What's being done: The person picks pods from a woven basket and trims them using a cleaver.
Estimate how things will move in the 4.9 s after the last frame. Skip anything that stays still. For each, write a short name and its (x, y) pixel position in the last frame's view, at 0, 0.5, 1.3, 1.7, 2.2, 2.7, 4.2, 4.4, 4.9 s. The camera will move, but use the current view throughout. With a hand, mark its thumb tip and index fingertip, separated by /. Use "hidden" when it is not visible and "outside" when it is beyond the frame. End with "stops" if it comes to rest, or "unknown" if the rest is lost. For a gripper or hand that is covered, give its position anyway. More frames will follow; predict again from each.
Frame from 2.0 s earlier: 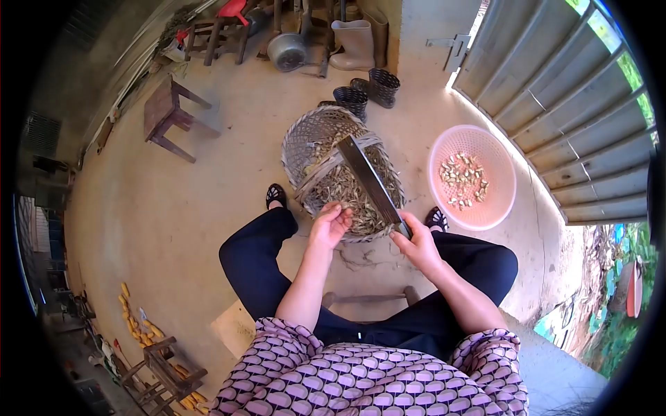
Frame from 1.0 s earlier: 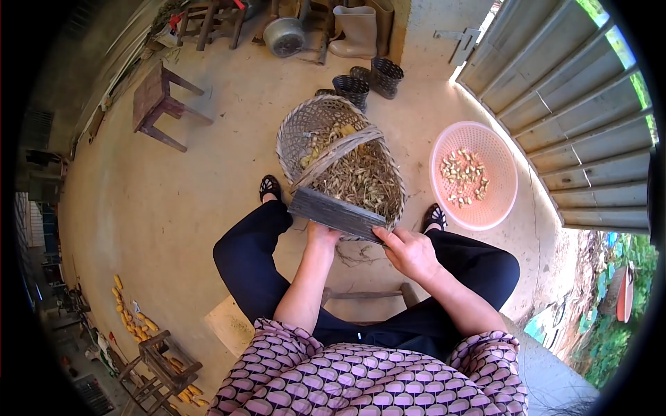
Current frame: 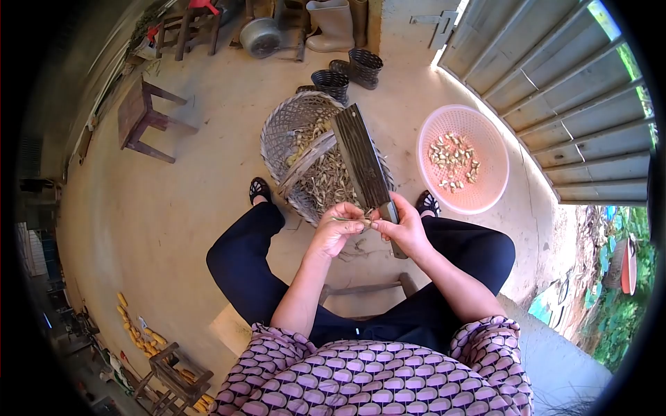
dark steel cleaver: (363, 163) (363, 165) (319, 218) (360, 174) (360, 168) (362, 171) (384, 154) (377, 162) (325, 215)
small pale pod: (365, 222) (365, 222) (334, 212) (318, 207) (370, 224) (325, 211) hidden hidden hidden
left hand: (358, 224)/(355, 215) (358, 219)/(358, 219) (314, 205)/(319, 203) (317, 211)/(317, 206) (364, 225)/(365, 221) (318, 206)/(324, 203) (344, 178)/(343, 174) (343, 182)/(344, 177) (328, 211)/(329, 204)
right hand: (373, 223)/(378, 195) (374, 224)/(379, 197) (371, 243)/(361, 225) (384, 219)/(385, 197) (374, 220)/(376, 199) (376, 222)/(378, 202) (392, 203)/(396, 185) (390, 216)/(393, 194) (380, 249)/(370, 228)

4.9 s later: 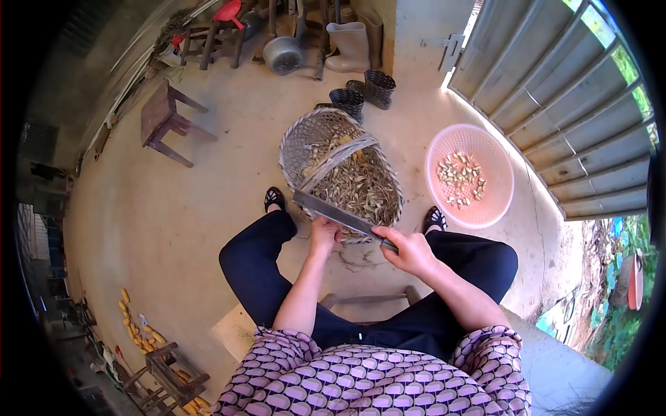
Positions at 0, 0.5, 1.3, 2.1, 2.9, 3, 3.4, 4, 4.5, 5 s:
dark steel cleaver: (337, 215) (332, 225) (369, 187) (339, 214) (382, 182) (385, 179) (390, 168) (394, 167) (377, 179) (346, 210)
small pale pod: hidden hidden (333, 215) (336, 225) (319, 214) (328, 212) hidden hidden hidden hidden
small pale pod: hidden hidden hidden hidden hidden hidden hidden (364, 203) (344, 199) (340, 214)
left hand: (340, 216)/(341, 210) (332, 212)/(336, 209) (338, 218)/(335, 211) (333, 215)/(335, 217) (326, 214)/(325, 209) (332, 217)/(332, 207) (350, 207)/(357, 211) (364, 204)/(363, 203) (335, 198)/(335, 197) (332, 206)/(334, 208)
right hand: (387, 250)/(378, 229) (385, 246)/(371, 232) (400, 228)/(398, 210) (385, 244)/(377, 226) (408, 222)/(406, 205) (405, 220)/(406, 204) (404, 214)/(406, 200) (406, 210)/(407, 198) (395, 226)/(396, 208) (388, 245)/(382, 225)

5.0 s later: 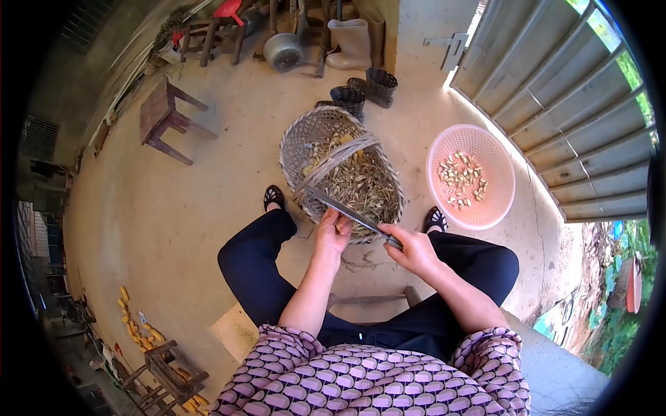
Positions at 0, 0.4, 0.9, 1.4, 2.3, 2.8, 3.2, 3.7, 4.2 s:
dark steel cleaver: (347, 212) (339, 217) (339, 217) (379, 180) (356, 202) (340, 214) (374, 183) (373, 183) (380, 172)
small pale pod: (340, 215) (332, 212) (321, 207) (310, 202) (342, 210) (339, 209) (337, 208) (367, 227) (362, 218)
left hand: (332, 207)/(334, 209) (323, 205)/(331, 206) (326, 205)/(334, 206) (298, 198)/(307, 204) (345, 216)/(342, 206) (329, 216)/(327, 207) (338, 209)/(338, 203) (360, 226)/(363, 218) (352, 210)/(360, 210)
right hand: (389, 248)/(383, 227) (389, 246)/(378, 228) (390, 245)/(377, 227) (400, 225)/(401, 208) (388, 238)/(385, 220) (390, 242)/(380, 224) (390, 227)/(394, 211) (388, 230)/(390, 212) (397, 221)/(401, 203)

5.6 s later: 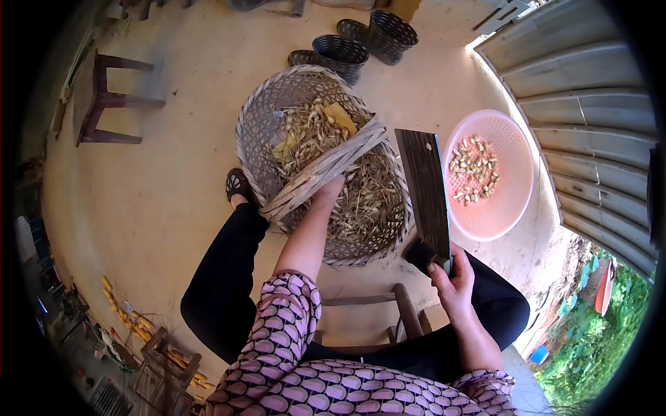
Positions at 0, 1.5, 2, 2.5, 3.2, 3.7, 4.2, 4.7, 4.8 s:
dark steel cleaver: (425, 196) (418, 190) (415, 220) (427, 227) (325, 306) (308, 336) (344, 309) (383, 250) (392, 260)
small pale pod: hidden hidden (362, 242) (351, 243) (303, 262) (300, 276) (297, 290) (293, 305) (291, 301)
left hand: (338, 177)/(329, 162) (352, 215)/(344, 186) (365, 250)/(369, 236) (351, 244)/(356, 234) (302, 268)/(299, 259) (270, 279)/(274, 281) (303, 262)/(310, 271) (301, 310)/(286, 303) (295, 306)/(282, 300)
right hand: (430, 268)/(438, 245) (425, 267)/(432, 241) (424, 293)/(433, 268) (427, 298)/(436, 272) (387, 336)/(387, 324) (385, 344)/(367, 350) (415, 326)/(400, 324) (428, 295)/(426, 278) (425, 299)/(425, 282)

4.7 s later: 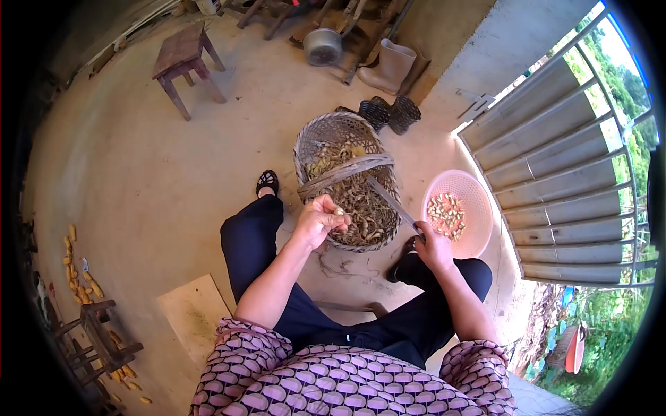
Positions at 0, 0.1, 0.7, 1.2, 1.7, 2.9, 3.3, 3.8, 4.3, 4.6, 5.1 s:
dark steel cleaver: (392, 203) (398, 208) (367, 216) (366, 224) (365, 226) (416, 198) (401, 202) (371, 234) (374, 232) (374, 231) (413, 201)
small pale pod: hidden hidden hidden hidden hidden (368, 228) (360, 223) (351, 210) stops
left hand: (343, 216)/(334, 210) (341, 211)/(333, 206) (335, 197)/(340, 195) (336, 201)/(343, 200) (334, 203)/(339, 205) (365, 221)/(364, 222) (355, 223)/(361, 217) (344, 208)/(353, 208) (342, 208)/(352, 207) (339, 207)/(350, 207) (353, 212)/(353, 203)
right hand: (418, 241)/(417, 226) (417, 240)/(417, 226) (405, 247)/(403, 227) (406, 251)/(401, 230) (407, 248)/(402, 231) (427, 238)/(431, 226) (419, 244)/(422, 229) (414, 260)/(409, 243) (414, 258)/(410, 239) (413, 257)/(410, 238) (426, 241)/(428, 227)

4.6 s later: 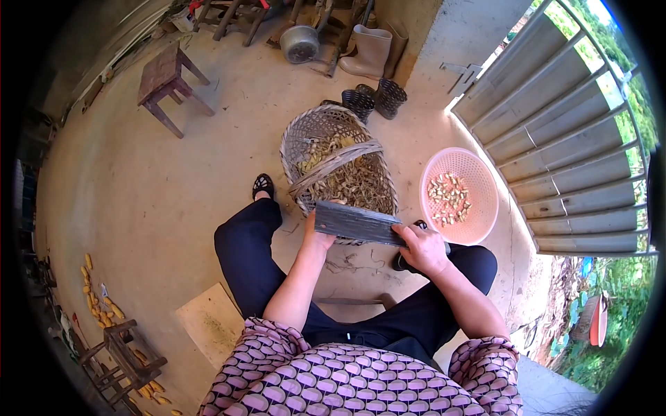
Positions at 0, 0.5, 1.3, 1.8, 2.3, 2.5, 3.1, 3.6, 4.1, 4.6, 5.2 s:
dark steel cleaver: (359, 224) (399, 187) (356, 222) (355, 224) (355, 224) (356, 225) (386, 185) (386, 177) (378, 179) (356, 205) (351, 219)
small pale pod: (335, 202) (331, 204) hidden hidden hidden (336, 203) (342, 205) (385, 231) (380, 232) (343, 213) hidden
left hand: (324, 203)/(335, 201) (331, 207)/(331, 198) (327, 202)/(331, 202) (321, 201)/(328, 201) (320, 202)/(328, 200) (323, 203)/(329, 203) (334, 203)/(336, 205) (378, 226)/(379, 227) (373, 225)/(377, 225) (335, 208)/(344, 204) (326, 205)/(330, 205)
right hand: (405, 247)/(398, 227) (418, 228)/(418, 213) (403, 245)/(395, 227) (403, 245)/(394, 226) (403, 244)/(395, 226) (403, 245)/(394, 226) (400, 230)/(404, 216) (391, 232)/(396, 214) (391, 228)/(395, 210) (392, 240)/(393, 223) (394, 245)/(389, 228)

